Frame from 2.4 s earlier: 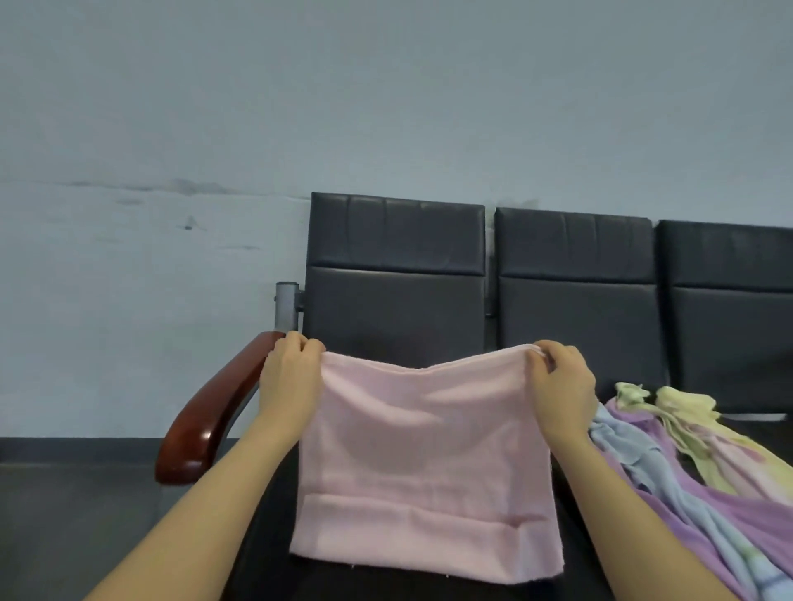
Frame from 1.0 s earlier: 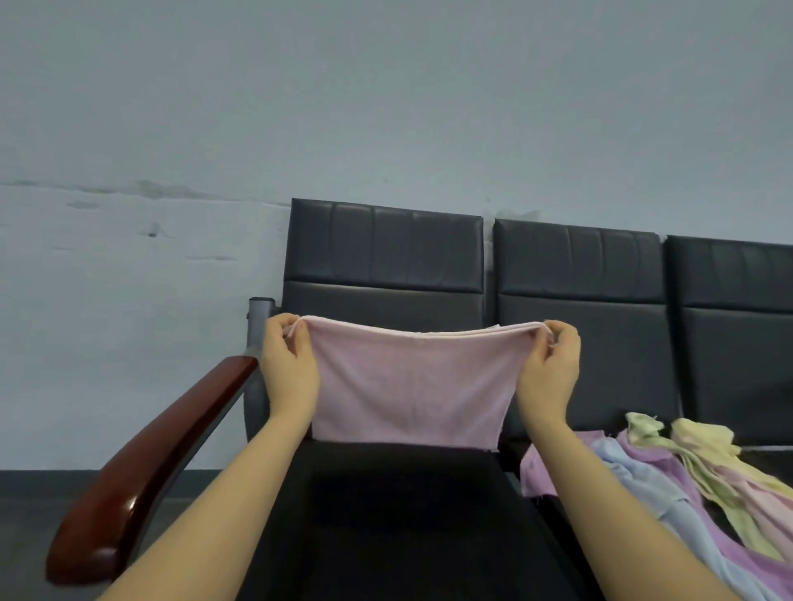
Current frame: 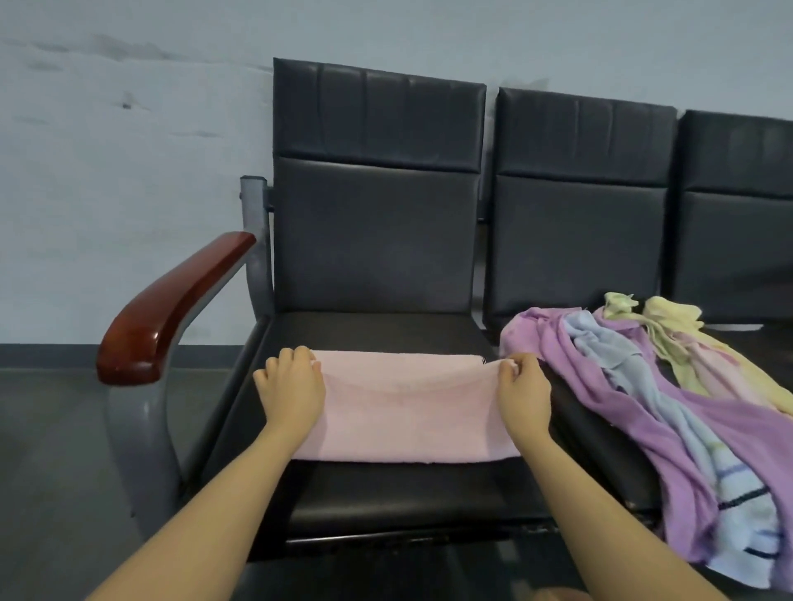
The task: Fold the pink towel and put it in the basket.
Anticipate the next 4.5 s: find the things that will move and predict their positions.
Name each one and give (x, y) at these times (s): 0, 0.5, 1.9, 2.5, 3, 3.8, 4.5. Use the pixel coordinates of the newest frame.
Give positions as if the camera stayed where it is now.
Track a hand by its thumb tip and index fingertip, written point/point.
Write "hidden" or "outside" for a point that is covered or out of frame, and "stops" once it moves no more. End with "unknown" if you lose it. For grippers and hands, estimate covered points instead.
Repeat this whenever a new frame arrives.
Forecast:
pink towel: (406, 409) (388, 393) (384, 433) (379, 427) (385, 422) (386, 435) (365, 439)
left hand: (309, 357)/(306, 355) (291, 339)/(295, 332) (326, 382)/(332, 376) (302, 366)/(309, 369) (316, 361)/(314, 347) (348, 416)/(340, 388) (283, 412)/(282, 401)
right hand: (513, 362)/(503, 365) (481, 338)/(476, 340) (439, 384)/(435, 383) (450, 374)/(441, 374) (444, 364)/(441, 365) (441, 409)/(457, 395) (380, 425)/(379, 402)

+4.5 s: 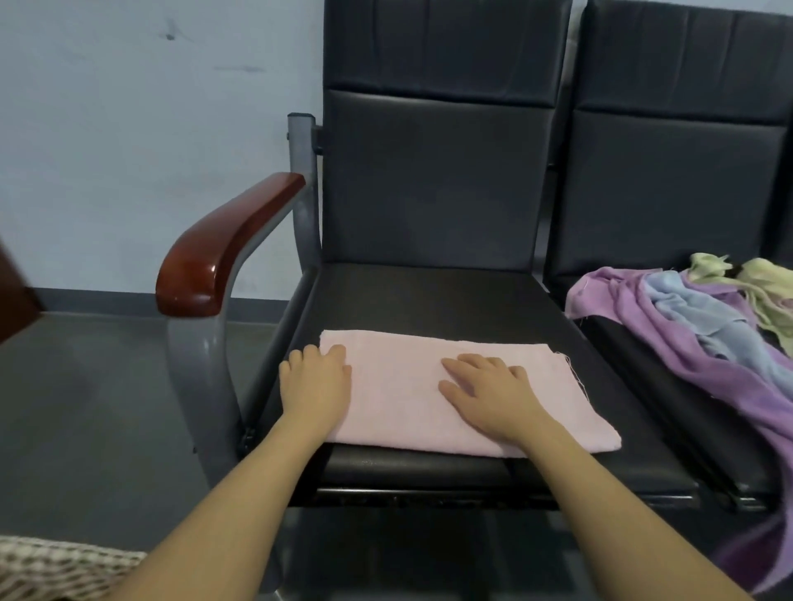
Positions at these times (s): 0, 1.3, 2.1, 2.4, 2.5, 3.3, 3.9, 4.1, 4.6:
pink towel: (428, 393) (476, 399) (477, 392) (472, 382) (472, 377) stops
left hand: (341, 358)/(338, 349) (492, 313)/(491, 293) (458, 356)/(456, 354) (458, 352)/(457, 335) (455, 347)/(456, 332) (462, 408)/(471, 382) (435, 424)/(440, 409) (419, 407)/(423, 390) (459, 433)/(453, 420)
right hand: (445, 378)/(442, 355) (517, 363)/(510, 352) (531, 346)/(531, 321) (492, 349)/(483, 335) (493, 345)/(483, 332) (493, 363)/(491, 361) (513, 416)/(502, 405) (531, 402)/(520, 395) (501, 430)/(495, 415)

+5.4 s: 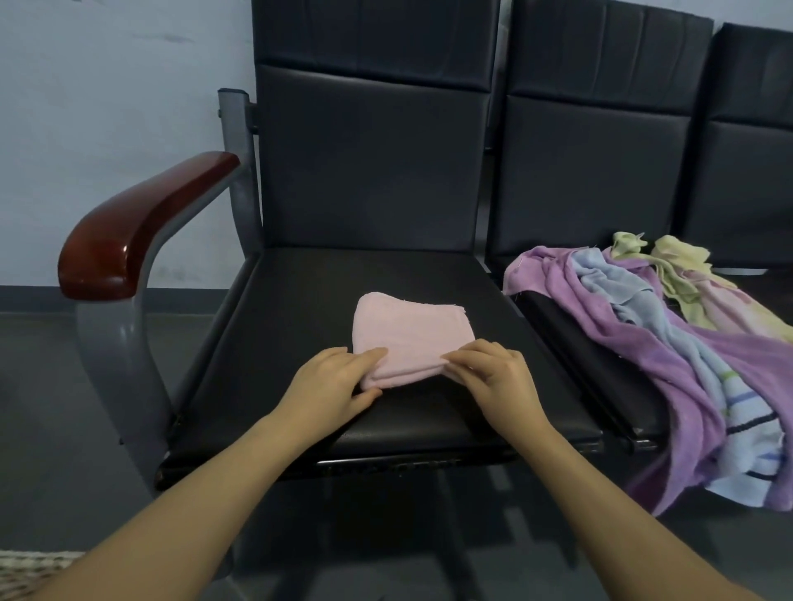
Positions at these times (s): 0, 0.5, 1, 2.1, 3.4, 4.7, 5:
pink towel: (411, 340) (421, 344) (419, 349) (426, 348) (392, 387) outside outside
left hand: (371, 400)/(376, 362) (375, 354)/(383, 350) (360, 321)/(360, 323) (400, 324)/(406, 309) (345, 357)/(343, 330) outside outside
right hand: (445, 366)/(442, 361) (473, 388)/(472, 380) (470, 337)/(495, 306) (466, 329)/(449, 326) (430, 370)/(421, 344) outside outside

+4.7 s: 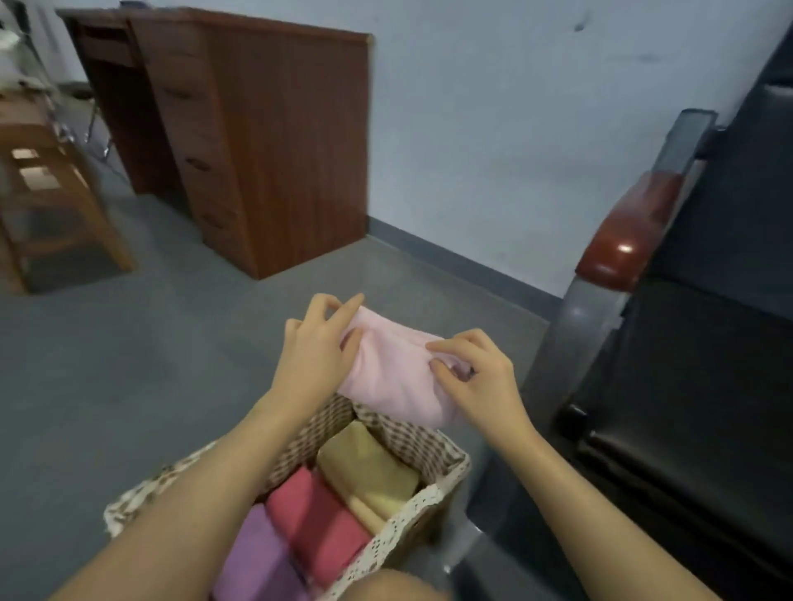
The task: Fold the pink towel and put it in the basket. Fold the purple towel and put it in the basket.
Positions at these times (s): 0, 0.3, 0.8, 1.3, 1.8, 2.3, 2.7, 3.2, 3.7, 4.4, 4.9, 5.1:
pink towel: (396, 369) (330, 464) (321, 533) (322, 532) (315, 533) (331, 575) hidden hidden hidden hidden hidden hidden
left hand: (357, 329)/(356, 300) (305, 436)/(308, 414) (306, 493)/(307, 477) (328, 523)/(321, 488) (324, 480)/(325, 458) (494, 373)/(491, 355) outside outside outside outside outside outside
right hand: (438, 366)/(429, 353) (363, 451)/(354, 441) (333, 507)/(333, 487) (341, 529)/(330, 488) (340, 484)/(328, 460) (530, 390)/(519, 364) outside outside outside outside outside unknown

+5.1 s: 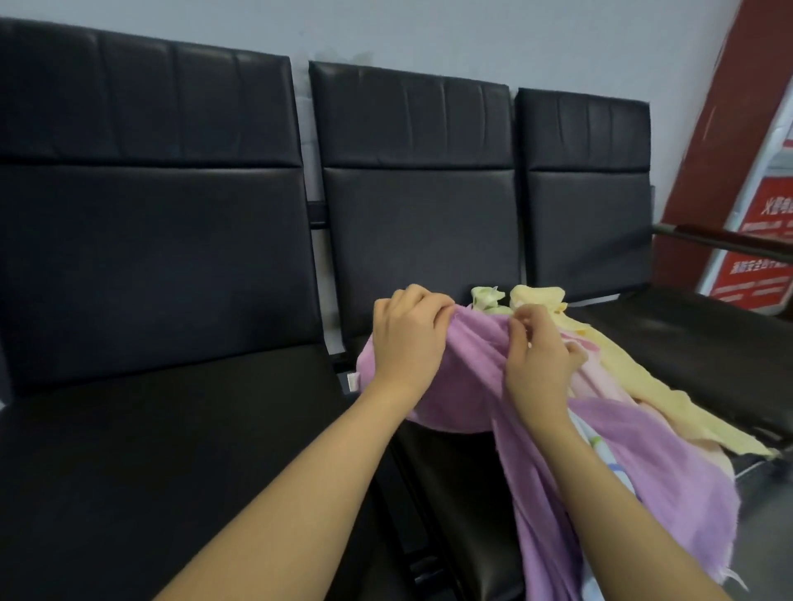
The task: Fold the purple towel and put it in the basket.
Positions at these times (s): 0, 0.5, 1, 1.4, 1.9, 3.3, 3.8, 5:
purple towel: (473, 384) (372, 381) (226, 579) (245, 579) (248, 560) outside outside outside
left hand: (447, 307)/(449, 309) (317, 196)/(326, 186) (5, 453)/(21, 437) (31, 562)/(57, 532) (53, 568)/(49, 551) (129, 524)/(134, 473) (101, 495)/(102, 468) outside
right hand: (524, 322)/(511, 325) (415, 243)/(399, 239) (88, 490)/(71, 513) (223, 520)/(218, 497) (197, 508)/(185, 521) (185, 479)/(163, 470) (153, 524)/(134, 524) outside

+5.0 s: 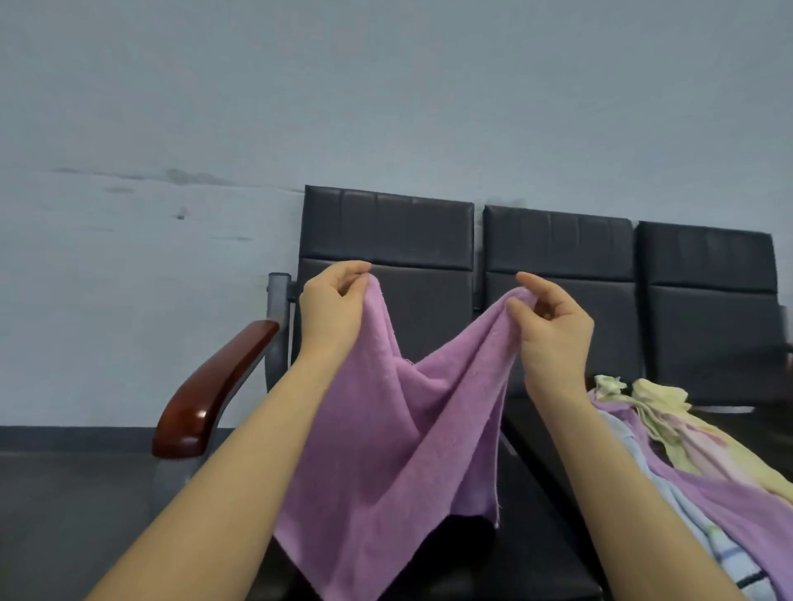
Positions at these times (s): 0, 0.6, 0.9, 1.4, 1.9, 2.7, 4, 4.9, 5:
purple towel: (396, 446) (403, 452) (411, 420) (420, 441) (420, 477) (416, 391) (410, 493) (402, 516) (401, 517)
left hand: (363, 276)/(369, 261) (342, 289)/(347, 255) (314, 267)/(301, 239) (297, 303)/(301, 305) (303, 352)/(299, 364) (329, 293)/(331, 298) (355, 438)/(350, 428) (351, 432)/(348, 434) (349, 432)/(346, 433)
right hand: (514, 300)/(514, 276) (523, 314)/(518, 299) (548, 305)/(555, 273) (540, 316)/(533, 318) (532, 372)/(529, 376) (518, 310)/(516, 308) (474, 446)/(472, 448) (462, 445)/(465, 441) (462, 445)/(468, 442)

